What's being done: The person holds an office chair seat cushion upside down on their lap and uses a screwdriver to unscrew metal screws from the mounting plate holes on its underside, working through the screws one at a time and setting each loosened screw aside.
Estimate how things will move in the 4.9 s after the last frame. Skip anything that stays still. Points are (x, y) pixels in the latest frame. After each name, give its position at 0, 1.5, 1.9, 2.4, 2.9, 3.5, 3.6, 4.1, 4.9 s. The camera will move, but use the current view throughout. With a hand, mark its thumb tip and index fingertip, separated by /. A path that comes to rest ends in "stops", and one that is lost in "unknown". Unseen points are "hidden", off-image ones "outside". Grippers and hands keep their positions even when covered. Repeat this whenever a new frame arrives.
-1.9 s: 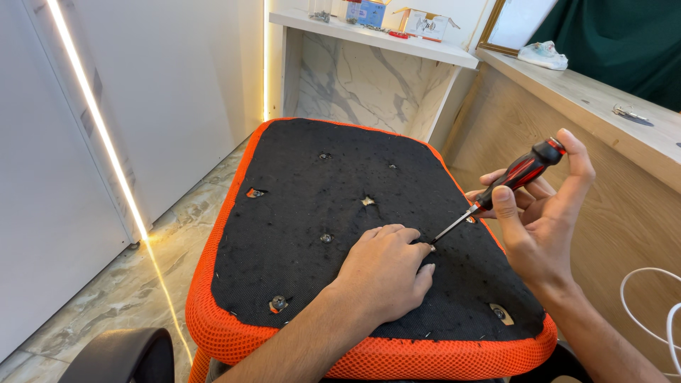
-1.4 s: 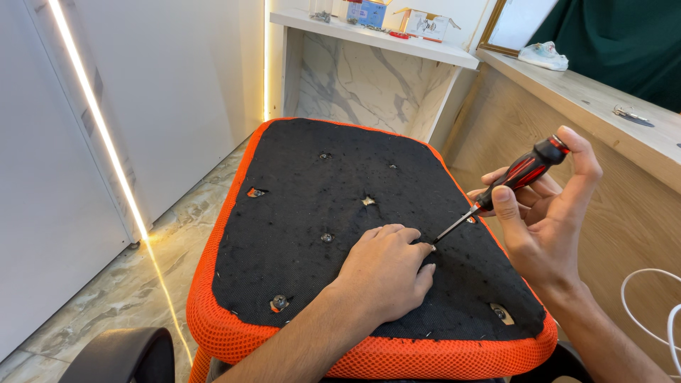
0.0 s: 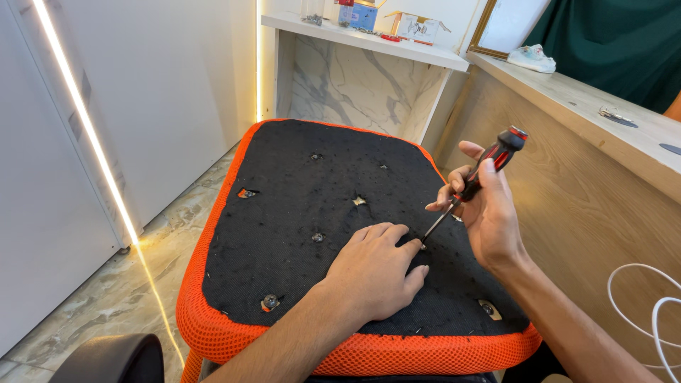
red and black screwdriver: (473, 184) (472, 184) (469, 182) (461, 180) stops
left hand: (423, 272)/(413, 244) (423, 275)/(414, 248) (423, 275)/(413, 248) (422, 273)/(408, 249) (418, 266)/(395, 243) (420, 269)/(414, 247) (420, 269)/(413, 245) (403, 261)/(383, 224) (406, 259)/(386, 225)
right hand: (493, 157)/(463, 142) (499, 164)/(469, 163) (496, 162)/(465, 161) (475, 163)/(453, 157) (471, 162)/(445, 159) (486, 166)/(448, 169) (467, 171)/(447, 169) (487, 159)/(452, 164) (491, 163)/(442, 160)

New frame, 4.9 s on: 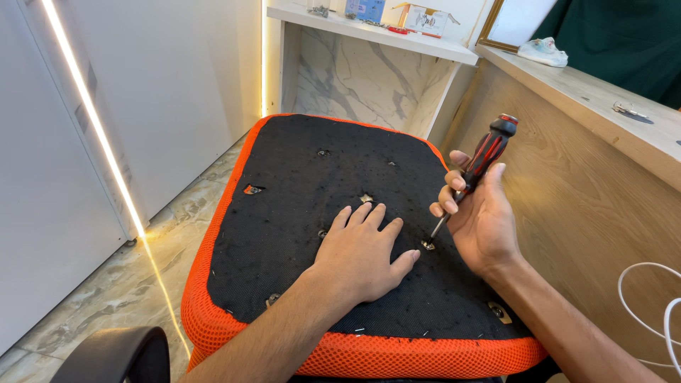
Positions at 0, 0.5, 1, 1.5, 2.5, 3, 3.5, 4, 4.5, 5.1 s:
right hand: (504, 161)/(453, 156) (485, 167)/(456, 163) (499, 163)/(461, 160) (496, 163)/(462, 160) (480, 164)/(473, 167) (496, 165)/(461, 160) (493, 165)/(459, 161) (492, 160)/(464, 158) (488, 161)/(469, 162) (500, 161)/(468, 163)

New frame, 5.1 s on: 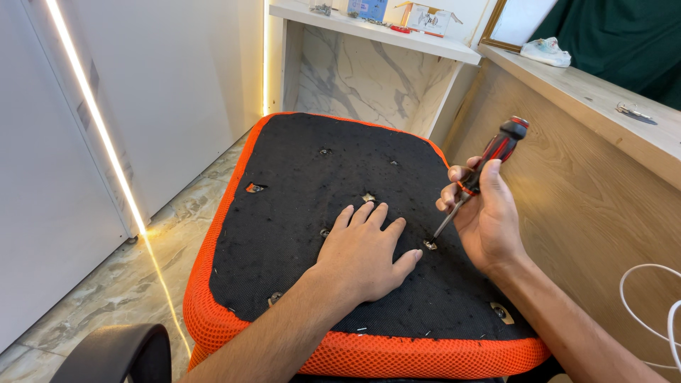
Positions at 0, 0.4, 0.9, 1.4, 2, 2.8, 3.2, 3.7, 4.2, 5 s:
right hand: (502, 160)/(470, 162) (505, 164)/(473, 161) (504, 163)/(463, 159) (493, 161)/(459, 155) (494, 158)/(459, 143) (505, 159)/(469, 168) (506, 160)/(472, 167) (502, 149)/(471, 171) (500, 158)/(456, 158) (502, 160)/(478, 147)

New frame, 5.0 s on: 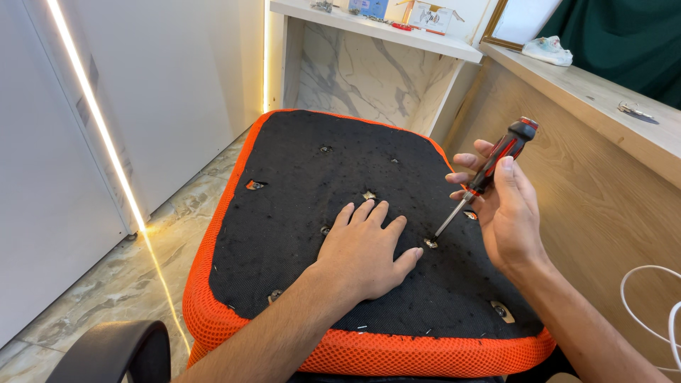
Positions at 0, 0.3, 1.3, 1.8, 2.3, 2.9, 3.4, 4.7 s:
red and black screwdriver: (483, 178) (483, 178) (487, 190) (490, 192) (485, 194) (484, 193) (480, 190) (486, 191)
left hand: (416, 254)/(398, 219) (416, 255)/(397, 220) (413, 252)/(397, 218) (412, 252)/(393, 218) (427, 272)/(398, 225) (431, 362)/(424, 255) (406, 259)/(380, 215) (403, 257)/(382, 220)
right hand: (505, 159)/(481, 145) (490, 165)/(540, 107) (486, 176)/(523, 125) (490, 186)/(530, 130) (481, 195)/(527, 137) (483, 193)/(522, 133) (477, 189)/(523, 131) (484, 192)/(530, 129)

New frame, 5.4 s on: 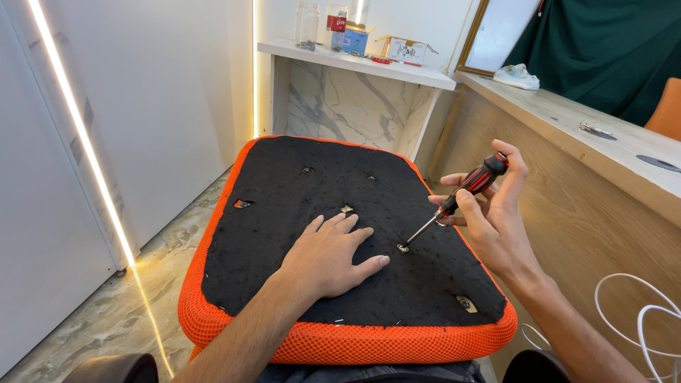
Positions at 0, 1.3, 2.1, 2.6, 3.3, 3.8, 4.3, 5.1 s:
red and black screwdriver: (456, 199) (440, 206) (444, 205) (454, 201) (460, 200) (470, 198) (464, 202) (449, 194)
left hand: (384, 262)/(366, 232) (384, 265)/(366, 234) (385, 263)/(367, 234) (383, 262)/(367, 234) (384, 267)/(386, 248) (397, 269)/(402, 248) (396, 271)/(397, 250) (395, 268)/(391, 242)
right hand: (461, 187)/(493, 142) (425, 207)/(464, 161) (434, 201)/(470, 157) (454, 195)/(486, 145) (460, 196)/(494, 150) (471, 192)/(514, 146) (466, 196)/(506, 147) (446, 184)/(481, 133)

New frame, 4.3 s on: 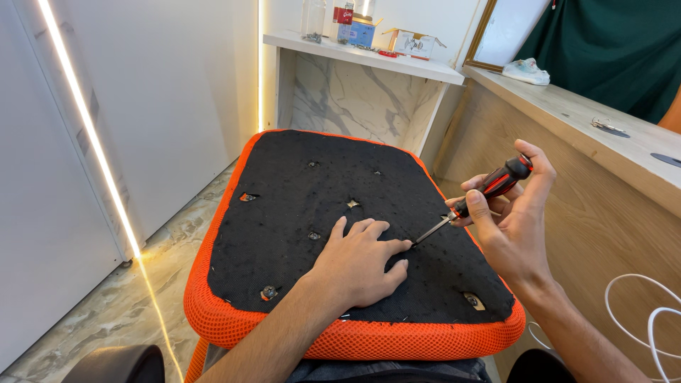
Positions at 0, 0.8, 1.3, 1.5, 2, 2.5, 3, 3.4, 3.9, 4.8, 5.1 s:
red and black screwdriver: (472, 200) (458, 192) (456, 189) (457, 194) (450, 192) (453, 195) (457, 194) stops
left hand: (402, 268)/(403, 247) (401, 265)/(397, 240) (391, 262)/(381, 232) stops
right hand: (474, 194)/(517, 145) (455, 182)/(492, 131) (453, 189)/(482, 130) (452, 185)/(493, 136) (444, 189)/(478, 136) (443, 196)/(484, 140) (453, 187)/(490, 136) (449, 197)/(483, 133) (447, 198)/(492, 145) (451, 191)/(486, 135) (458, 185)/(494, 133)

